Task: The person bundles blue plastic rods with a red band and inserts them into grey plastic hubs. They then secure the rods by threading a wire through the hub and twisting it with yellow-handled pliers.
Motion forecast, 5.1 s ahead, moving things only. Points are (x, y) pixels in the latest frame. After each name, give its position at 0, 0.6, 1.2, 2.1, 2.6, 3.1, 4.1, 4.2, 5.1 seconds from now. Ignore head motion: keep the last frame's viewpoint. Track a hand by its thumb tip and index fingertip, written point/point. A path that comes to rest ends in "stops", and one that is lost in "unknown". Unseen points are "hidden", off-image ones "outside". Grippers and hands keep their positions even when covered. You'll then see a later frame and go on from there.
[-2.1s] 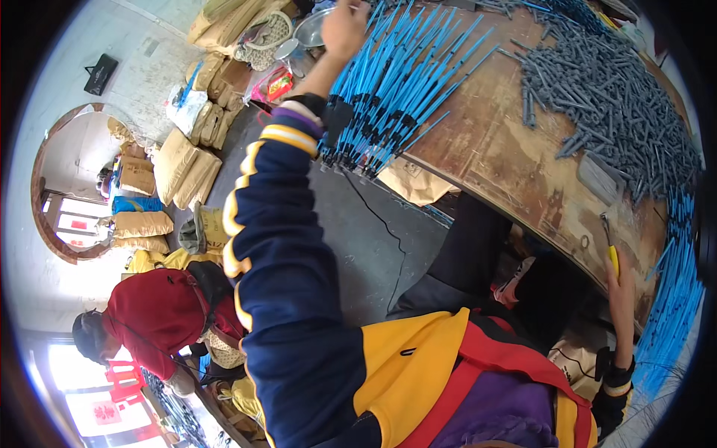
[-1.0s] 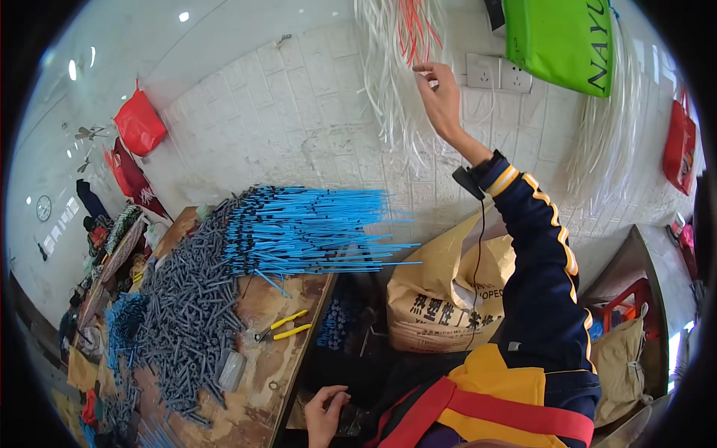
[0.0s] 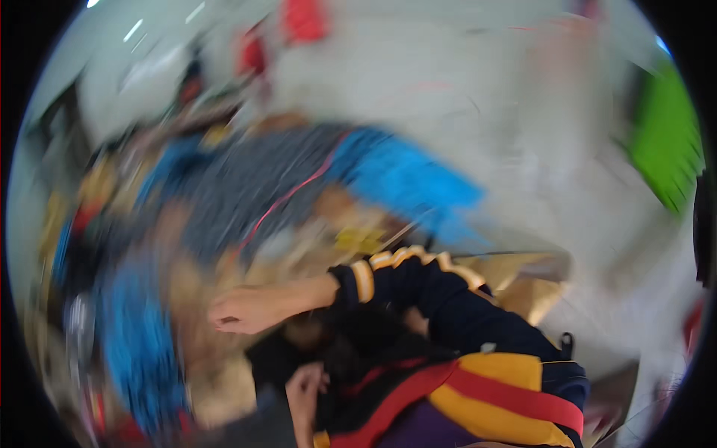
bundle of blue rods with grey hubs: (140, 347) (140, 347) (140, 347) (148, 342) (175, 355) (228, 361) (180, 330) (154, 297) (150, 404)
red band: (286, 196) (285, 381) (261, 397) (154, 354) (180, 361) (269, 386) (267, 381) (238, 355) (274, 324)
left hand: (319, 372)/(321, 366) (243, 407)/(249, 386) (256, 418)/(258, 398) (123, 372)/(126, 378) (169, 378)/(174, 382) (224, 403)/(229, 394) (204, 369)/(206, 350) (170, 342)/(176, 323) (183, 352)/(198, 329)
right hand: (220, 324)/(220, 319) (353, 309)/(351, 322) (264, 379)/(264, 390) (177, 336)/(180, 341) (203, 346)/(207, 355) (279, 339)/(280, 345) (247, 319)/(247, 329) (217, 280)/(218, 293) (247, 290)/(251, 301)

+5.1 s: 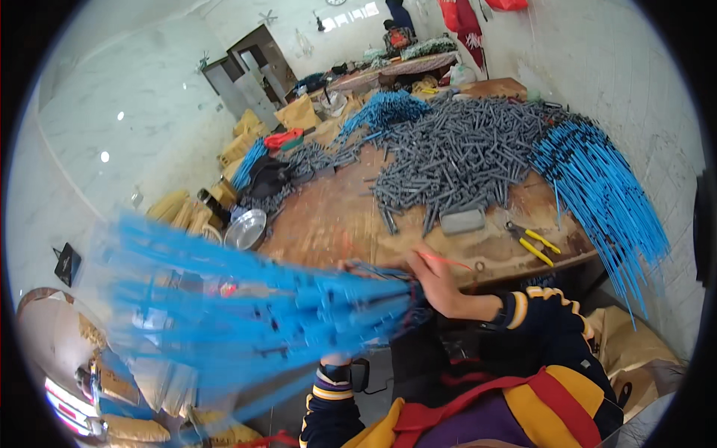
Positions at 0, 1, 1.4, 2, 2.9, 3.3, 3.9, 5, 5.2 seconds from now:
bundle of blue rods with grey hubs: (274, 311) (372, 439) (380, 422) (403, 354) (410, 404) (430, 381) (442, 382) (442, 374) (443, 372)
red band: (417, 293) (475, 394) (471, 387) (433, 357) (487, 319) (476, 317) (460, 314) (450, 331) (452, 334)
left hand: (327, 285)/(350, 271) (438, 355)/(455, 375) (422, 350)/(437, 359) (422, 380)/(430, 379) (473, 354)/(478, 357) (471, 346)/(471, 348) (470, 326)/(469, 341) (444, 322)/(448, 333) (446, 320)/(451, 332)
right hand: (406, 256)/(406, 267) (453, 347)/(456, 346) (507, 396)/(511, 400) (433, 324)/(434, 329) (427, 343)/(434, 341) (431, 322)/(437, 326) (464, 310)/(469, 320) (456, 346)/(455, 349) (467, 340)/(463, 346)

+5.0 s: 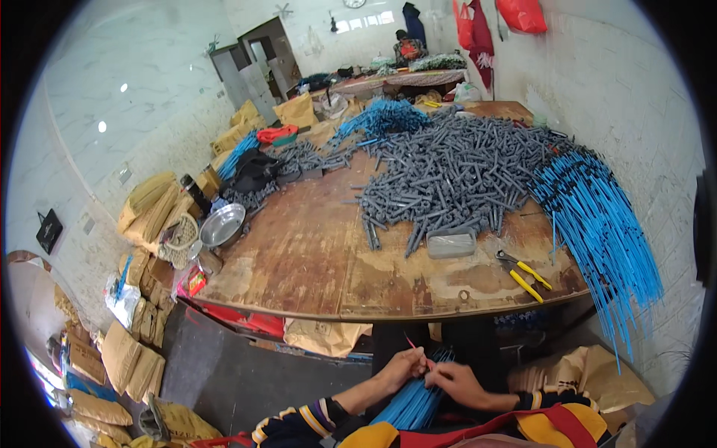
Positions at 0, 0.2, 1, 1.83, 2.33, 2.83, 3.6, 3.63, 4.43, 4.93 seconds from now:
red band: (426, 361) (427, 363) (435, 371) (435, 370) (431, 375) (437, 376) (436, 368) (437, 367) (438, 380) (430, 383)
left hand: (420, 350)/(423, 362) (422, 348)/(426, 361) (432, 347)/(429, 362) (434, 345)/(430, 360) (420, 340)/(425, 355) (427, 353)/(424, 367) (433, 349)/(434, 364) (433, 349)/(433, 365) (441, 365)/(441, 372) (433, 374)/(432, 374)
right hand: (430, 379)/(429, 381) (442, 373)/(438, 378) (436, 354)/(438, 363) (453, 386)/(452, 381) (442, 353)/(434, 359) (463, 373)/(459, 371) (454, 360)/(455, 369) (455, 360)/(455, 369) (466, 373)/(460, 375) (444, 369)/(442, 355)

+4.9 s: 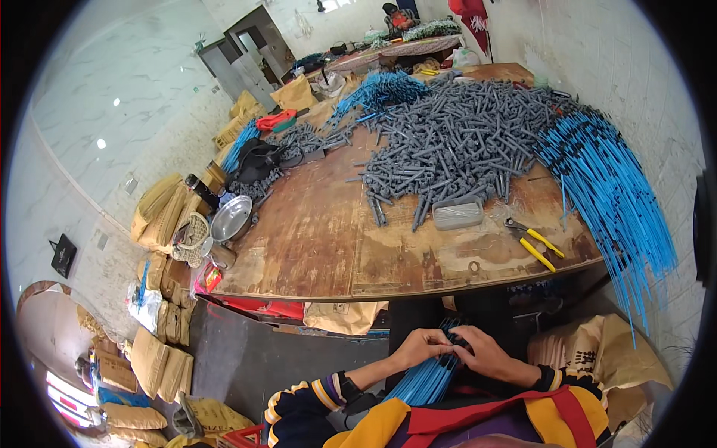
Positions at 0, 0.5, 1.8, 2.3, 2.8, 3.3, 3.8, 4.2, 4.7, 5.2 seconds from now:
bundle of blue rods with grey hubs: (426, 379) (425, 378) (422, 379) (432, 342) (497, 286) hidden hidden hidden hidden (489, 270)
left hand: (449, 348)/(448, 349) (450, 347)/(443, 345) (405, 332)/(408, 338) outside (536, 443)/(566, 447) (494, 341)/(500, 334) (472, 351)/(476, 347) (462, 343)/(463, 342) (464, 355)/(466, 354) (460, 376)/(465, 371)
right hand: (458, 344)/(455, 330) (460, 359)/(460, 356) (467, 360)/(453, 346) (480, 334)/(463, 313) (509, 291)/(510, 274) (516, 236)/(525, 219) (518, 227)/(528, 219) (542, 217)/(549, 216) (530, 222)/(531, 224) (481, 279)/(498, 265)

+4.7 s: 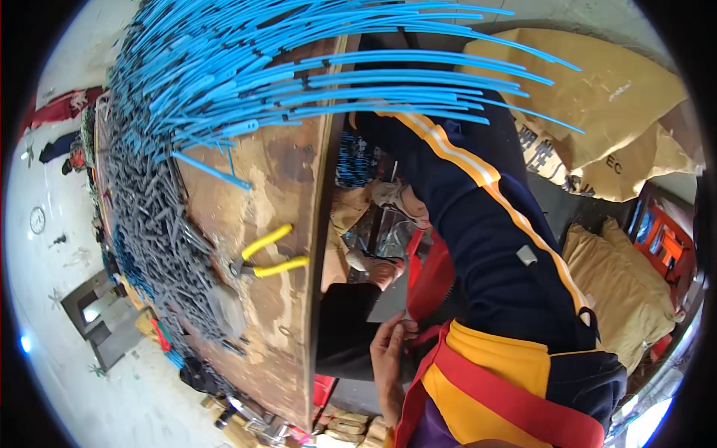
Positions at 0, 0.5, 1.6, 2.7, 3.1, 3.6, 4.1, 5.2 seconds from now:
bundle of blue rods with grey hubs: hidden (329, 188) hidden hidden hidden (370, 235) (347, 291) (335, 341)
red band: hidden hidden hidden hidden hidden (372, 239) hidden (363, 359)
left hand: (400, 328)/(403, 314) (417, 350)/(418, 334) (405, 309)/(410, 297) (400, 311)/(405, 300) (408, 309)/(411, 296) (377, 285)/(355, 271) (378, 279)/(344, 277) (319, 365)/(294, 362)
right hand: (286, 109)/(292, 101) (337, 203)/(328, 172) (287, 124)/(286, 98) (278, 141)/(279, 118) (304, 153)/(305, 125) (388, 238)/(387, 218) (383, 312)/(367, 300) (311, 319)/(282, 326)

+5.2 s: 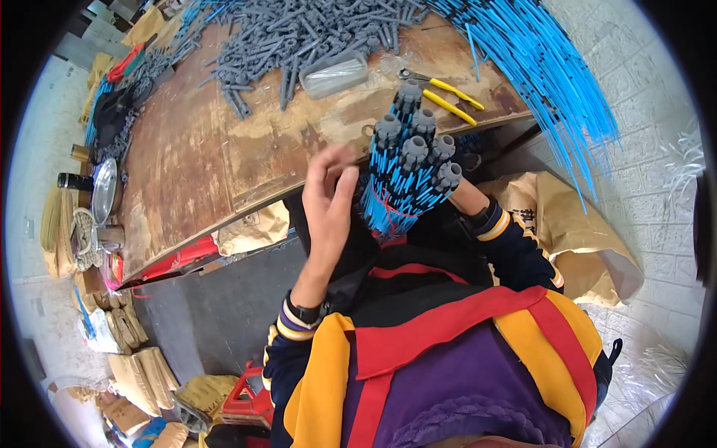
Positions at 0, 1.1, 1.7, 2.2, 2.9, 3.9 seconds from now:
bundle of blue rods with grey hubs: (406, 174) (357, 173) (343, 178) (355, 190) (348, 192) (360, 192)
red band: (394, 212) (374, 206) (371, 199) (378, 206) (364, 220) (382, 214)
left hand: (359, 178)/(348, 152) (332, 172)/(312, 145) (330, 190)/(300, 163) (323, 184)/(301, 159) (320, 186)/(299, 159) (336, 201)/(332, 173)
right hand: (427, 141)/(401, 121) (343, 158)/(350, 130) (331, 144)/(329, 129) (333, 145)/(330, 142) (340, 186)/(339, 174) (359, 159)/(338, 113)

